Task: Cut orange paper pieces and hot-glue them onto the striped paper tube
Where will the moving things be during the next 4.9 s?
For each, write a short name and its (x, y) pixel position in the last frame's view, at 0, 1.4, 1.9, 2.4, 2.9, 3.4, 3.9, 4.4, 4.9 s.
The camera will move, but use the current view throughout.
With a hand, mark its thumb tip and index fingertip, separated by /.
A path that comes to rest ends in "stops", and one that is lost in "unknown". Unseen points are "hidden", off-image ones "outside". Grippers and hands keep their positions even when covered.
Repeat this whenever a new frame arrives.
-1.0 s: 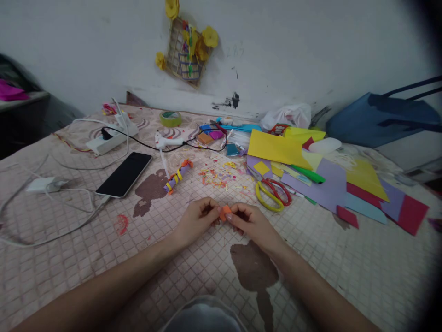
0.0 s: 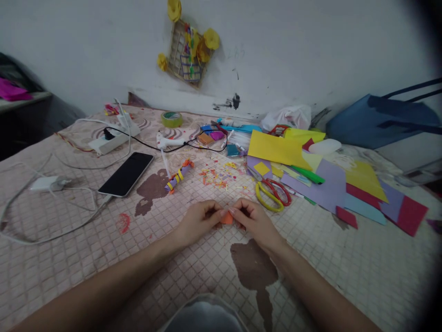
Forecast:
scissors with red and yellow handles: (269, 190) (250, 204) (230, 228) (225, 232) stops
small orange paper piece: (227, 217) (222, 210) (202, 182) (199, 182) (207, 189) stops
left hand: (228, 215)/(224, 221) (229, 213)/(222, 215) (202, 183)/(201, 185) (200, 179)/(199, 182) (209, 189)/(205, 197) (209, 191)/(206, 197) (210, 192)/(206, 198) (209, 191)/(204, 197) (210, 195)/(205, 201)
right hand: (229, 209)/(234, 218) (226, 213)/(236, 212) (250, 224)/(218, 255) (246, 225)/(218, 263) (244, 221)/(217, 256) (239, 229)/(218, 251) (237, 230)/(220, 252) (238, 232)/(222, 258) (240, 228)/(223, 257)

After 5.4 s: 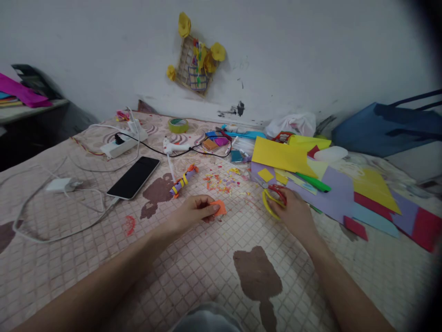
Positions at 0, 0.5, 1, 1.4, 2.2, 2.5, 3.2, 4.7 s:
small orange paper piece: (220, 208) (225, 212) (227, 213) (226, 215) (230, 217) (229, 218) (232, 220) (227, 219)
left hand: (222, 208)/(218, 215) (229, 214)/(224, 214) (228, 213)/(228, 214) (227, 219)/(227, 209) (229, 222)/(229, 222) (229, 223)/(229, 222) (233, 224)/(232, 223) (231, 222)/(227, 225)
right hand: (271, 200)/(274, 189) (233, 213)/(232, 217) (229, 217)/(229, 215) (236, 220)/(229, 218) (240, 213)/(236, 215) (251, 212)/(238, 206) (234, 219)/(237, 225) (232, 220)/(233, 228)

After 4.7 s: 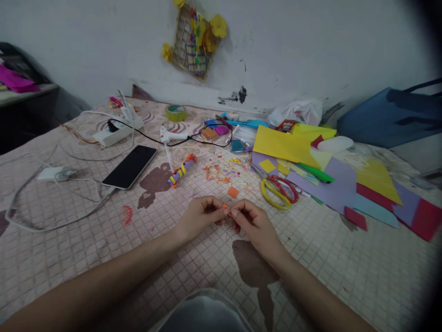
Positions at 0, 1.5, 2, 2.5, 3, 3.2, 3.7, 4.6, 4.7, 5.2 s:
small orange paper piece: (227, 209) (228, 212) (225, 211) (224, 210) (212, 201) (212, 201) (211, 204) (188, 162) (184, 159) (200, 180)
small orange paper square: (233, 192) (233, 192) (233, 192) (233, 192) (233, 192) (233, 193) (236, 190) (215, 175) (190, 219) (230, 170)
left hand: (231, 212)/(226, 215) (231, 211)/(225, 217) (231, 215)/(224, 221) (232, 218)/(227, 223) (211, 200)/(212, 199) (208, 196)/(210, 190) (211, 199)/(211, 200) (186, 162)/(184, 162) (183, 159)/(180, 160) (200, 175)/(197, 176)
right hand: (232, 210)/(232, 218) (232, 212)/(234, 222) (230, 211)/(232, 221) (231, 212)/(233, 222) (252, 197)/(250, 193) (239, 198)/(236, 191) (240, 190)/(241, 190) (215, 185)/(214, 186) (201, 201)/(201, 202) (236, 180)/(236, 181)

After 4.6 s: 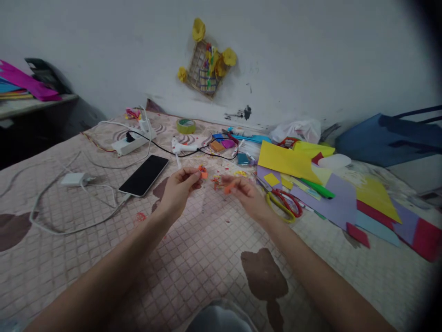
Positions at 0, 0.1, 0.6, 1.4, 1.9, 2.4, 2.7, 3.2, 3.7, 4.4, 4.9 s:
small orange paper piece: (203, 173) (200, 170) (213, 190) hidden hidden hidden hidden hidden hidden hidden hidden
small orange paper square: (229, 187) (207, 226) (242, 183) (235, 206) (237, 207) (241, 210) (239, 210) (241, 211) (240, 213) stops
left hand: (202, 173)/(199, 173) (199, 171)/(196, 171) (213, 186)/(210, 186) (235, 206)/(231, 210) (231, 212)/(235, 205) (239, 214)/(238, 214) (240, 214)/(235, 215) (239, 214)/(234, 214) (240, 215)/(237, 215) (238, 216)/(236, 215) (233, 211)/(234, 212)
right hand: (227, 196)/(226, 197) (215, 210)/(213, 211) (246, 192)/(245, 192) (240, 207)/(238, 206) (241, 213)/(240, 210) (242, 214)/(243, 215) (242, 213)/(244, 214) (240, 214)/(241, 216) (241, 212)/(242, 218) (242, 211)/(241, 214) (243, 213)/(245, 210)

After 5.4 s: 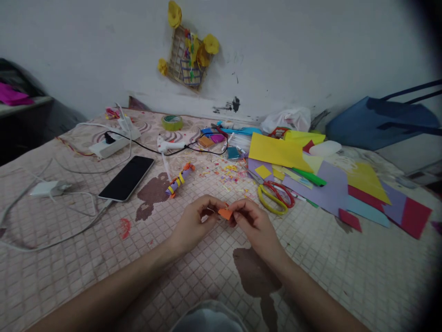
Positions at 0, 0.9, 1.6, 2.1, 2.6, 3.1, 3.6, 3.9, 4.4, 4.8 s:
left hand: (218, 217)/(226, 210) (221, 218)/(225, 214) (228, 215)/(223, 215) (226, 214)/(219, 207) (227, 216)/(221, 210) (228, 217)/(221, 210) (223, 208)/(222, 211) (229, 215)/(224, 225) (227, 212)/(222, 222) (230, 217)/(225, 223)
right hand: (233, 214)/(230, 213) (234, 214)/(227, 210) (229, 213)/(232, 212) (228, 212)/(228, 215) (228, 212)/(230, 219) (227, 213)/(231, 220) (230, 210)/(232, 220) (234, 207)/(230, 221) stops

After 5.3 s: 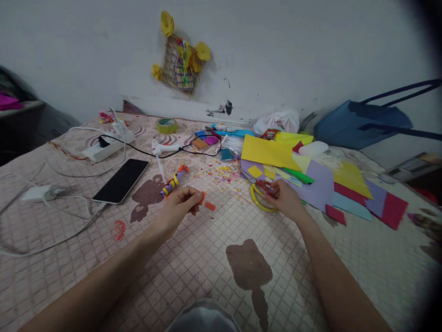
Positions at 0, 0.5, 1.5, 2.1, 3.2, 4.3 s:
scissors with red and yellow handles: (262, 190) (274, 172) (250, 198) (232, 215) stops
small orange paper square: (202, 197) (210, 197) (223, 204) (208, 188) (213, 182) (211, 185)
left hand: (204, 194)/(201, 201) (215, 194)/(210, 203) (224, 200)/(220, 207) (207, 184)/(206, 190) (213, 178)/(212, 185) (211, 180)/(210, 187)
right hand: (262, 195)/(269, 189) (268, 184)/(271, 182) (239, 204)/(241, 205) (225, 228)/(228, 226) (226, 223)/(229, 227) (223, 226)/(229, 228)

